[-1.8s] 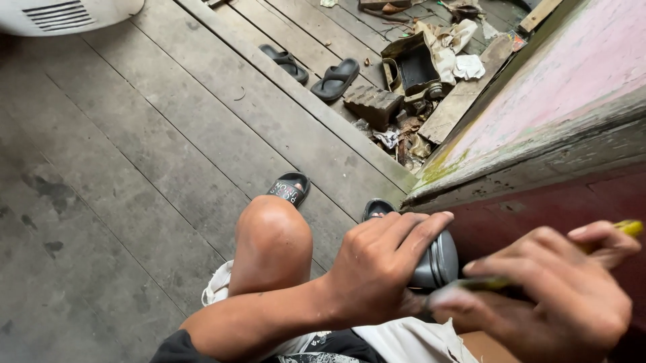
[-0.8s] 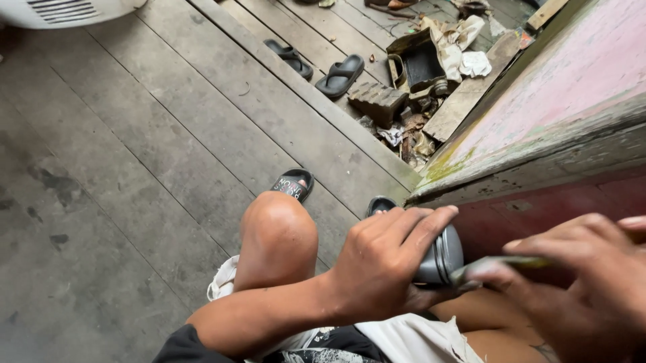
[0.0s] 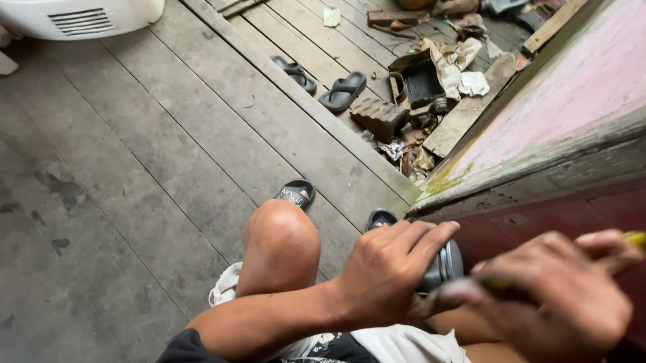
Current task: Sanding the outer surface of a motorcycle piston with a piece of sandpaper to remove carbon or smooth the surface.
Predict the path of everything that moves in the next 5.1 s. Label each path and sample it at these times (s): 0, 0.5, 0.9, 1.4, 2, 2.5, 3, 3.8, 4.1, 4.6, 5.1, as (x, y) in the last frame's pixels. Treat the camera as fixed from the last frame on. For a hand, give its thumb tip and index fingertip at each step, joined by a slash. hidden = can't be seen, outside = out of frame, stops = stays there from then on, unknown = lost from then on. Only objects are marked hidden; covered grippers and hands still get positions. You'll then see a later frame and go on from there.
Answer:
gray metal piston: (441, 268) (440, 267) (437, 270) (436, 268) (434, 268) (428, 258) (428, 262) stops
yellow-handled sanding tool: (530, 272) (534, 278) (543, 263) (542, 267) (541, 264) (522, 249) (527, 253) (531, 251) (528, 252) (527, 254) (521, 249)
left hand: (472, 295)/(451, 226) (466, 289)/(451, 223) (470, 295)/(449, 224) (470, 290)/(450, 224) (468, 291)/(447, 222) (464, 285)/(436, 213) (457, 282)/(437, 214) (457, 285)/(440, 218) (449, 283)/(439, 217) (454, 284)/(440, 218) (459, 284)/(441, 220)
right hand: (460, 300)/(465, 286) (469, 303)/(470, 284) (475, 280)/(491, 279) (478, 291)/(486, 278) (483, 274)/(505, 254) (473, 264)/(484, 246) (462, 256)/(471, 253) (466, 255)/(480, 250) (462, 253)/(479, 251) stops

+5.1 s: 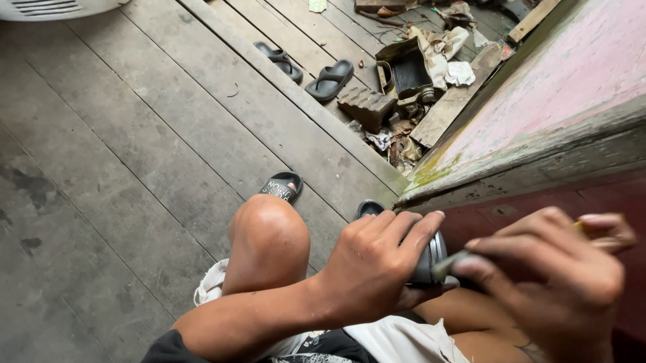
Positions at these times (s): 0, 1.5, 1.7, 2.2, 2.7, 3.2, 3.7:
yellow-handled sanding tool: (520, 244) (527, 241) (528, 246) (522, 256) (516, 260) (517, 268) (522, 260)
right hand: (457, 247)/(473, 249) (461, 239)/(478, 248) (455, 250)/(469, 255) (450, 260)/(467, 261) (447, 263)/(463, 263) (446, 269)/(464, 265) (453, 260)/(469, 257)

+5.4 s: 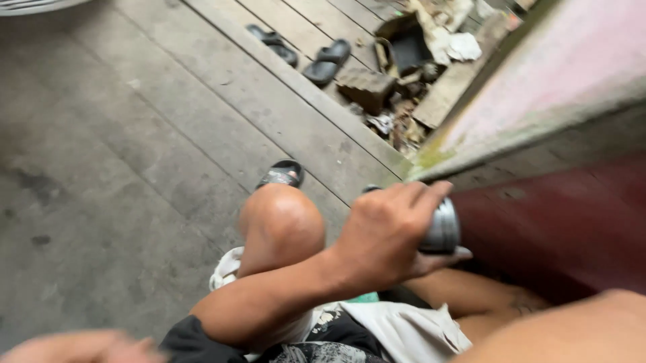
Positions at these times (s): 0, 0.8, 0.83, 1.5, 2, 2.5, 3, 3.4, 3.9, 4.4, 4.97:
gray metal piston: (436, 227) (436, 211) (435, 214) (425, 260) (432, 256) (430, 259) (428, 258) (427, 258) (424, 258) stops
yellow-handled sanding tool: hidden (498, 241) (500, 243) (521, 244) (516, 260) (510, 267) (508, 267) (519, 260) (520, 253) (520, 267) (530, 258)
left hand: (469, 256)/(450, 184) (435, 247)/(439, 194) (436, 254)/(440, 193) (451, 284)/(437, 212) (427, 277)/(441, 210) (450, 272)/(442, 210) (454, 273)/(440, 209) (430, 277)/(439, 212) (452, 278)/(437, 209) (439, 277)/(435, 209) (453, 292)/(434, 207)

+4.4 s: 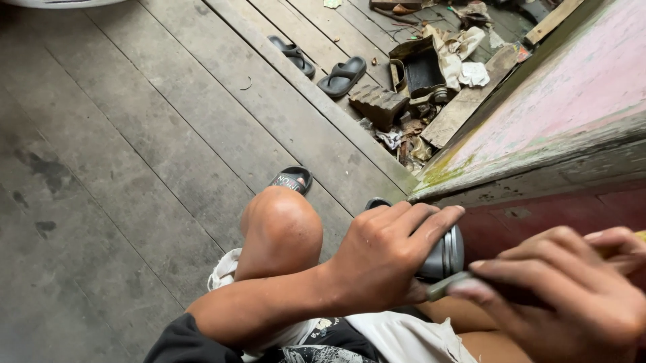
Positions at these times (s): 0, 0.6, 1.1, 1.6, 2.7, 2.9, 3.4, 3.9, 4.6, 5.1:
gray metal piston: (442, 254) (441, 251) (439, 241) (438, 228) (428, 238) (424, 226) (417, 232) (426, 254) (424, 265) (422, 267)
yellow-handled sanding tool: (535, 264) (544, 257) (526, 269) (512, 297) (578, 240) (569, 232) (571, 226) (568, 244) (511, 294) (483, 280)
left hand: (455, 271)/(456, 207) (470, 282)/(456, 203) (463, 263)/(453, 198) (447, 237)/(456, 195) (469, 288)/(458, 196) (452, 256)/(457, 196) (409, 175)/(458, 194) (430, 196)/(467, 232) (423, 207)/(464, 233) (420, 207)/(461, 233)
right hand: (466, 268)/(485, 256) (464, 288)/(485, 263) (484, 302)/(499, 274) (507, 317)/(518, 277) (589, 233)/(597, 222) (578, 228)/(586, 216) (532, 220)/(560, 214) (521, 241)/(549, 231) outside/(446, 299) (420, 334)/(424, 256)

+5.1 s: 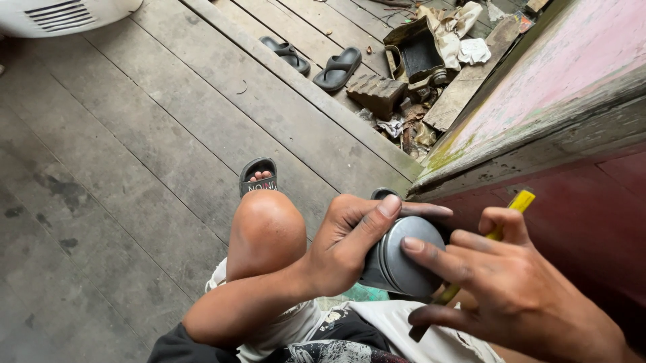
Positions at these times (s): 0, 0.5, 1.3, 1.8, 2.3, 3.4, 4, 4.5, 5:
gray metal piston: (403, 256) (384, 236) (421, 276) (423, 275) (426, 276) (430, 269) (427, 262) (433, 271) (430, 273)
yellow-handled sanding tool: (472, 264) (522, 210) (549, 233) (568, 221) (550, 247) (534, 240) (525, 256) (540, 242) (531, 257)
left hand: (394, 197)/(441, 219) (367, 177)/(411, 166) (437, 226)/(456, 257) (440, 224)/(462, 254) (444, 225)/(462, 256) (448, 236)/(461, 249) (447, 250)/(453, 228) (451, 344)/(462, 221) (455, 302)/(458, 240)
right hand: (416, 322)/(411, 245) (454, 231)/(475, 165) (465, 232)/(497, 265) (484, 213)/(511, 252) (470, 236)/(501, 268) (470, 229)/(501, 262) (475, 230)/(496, 275) (483, 217)/(503, 267) (463, 235)/(484, 273)

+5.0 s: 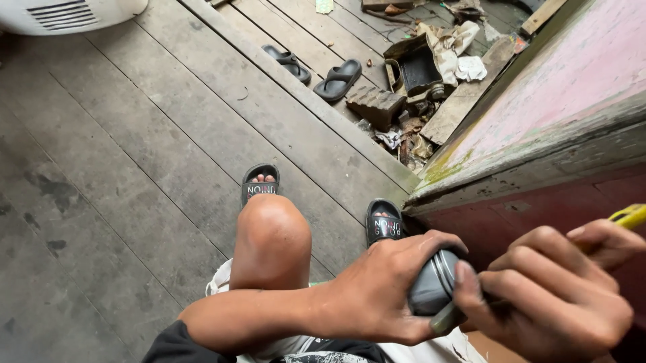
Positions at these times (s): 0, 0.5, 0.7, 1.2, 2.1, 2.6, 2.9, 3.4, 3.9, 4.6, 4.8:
yellow-handled sanding tool: (538, 268) (539, 266) (541, 258) (547, 262) (549, 244) (551, 242) (544, 250) (542, 251) (541, 251) (557, 237) (552, 247)
left hand: (461, 311)/(464, 250) (459, 304)/(466, 245) (456, 300)/(463, 238) (453, 302)/(459, 239) stops
right hand: (470, 245)/(490, 284) (469, 244)/(490, 288) (467, 238)/(495, 286) (467, 238)/(493, 281) (473, 219)/(496, 272) (475, 218)/(497, 272) (466, 231)/(490, 277) (466, 233)/(492, 280) (466, 231)/(492, 279) (479, 214)/(500, 269) (477, 218)/(499, 271)

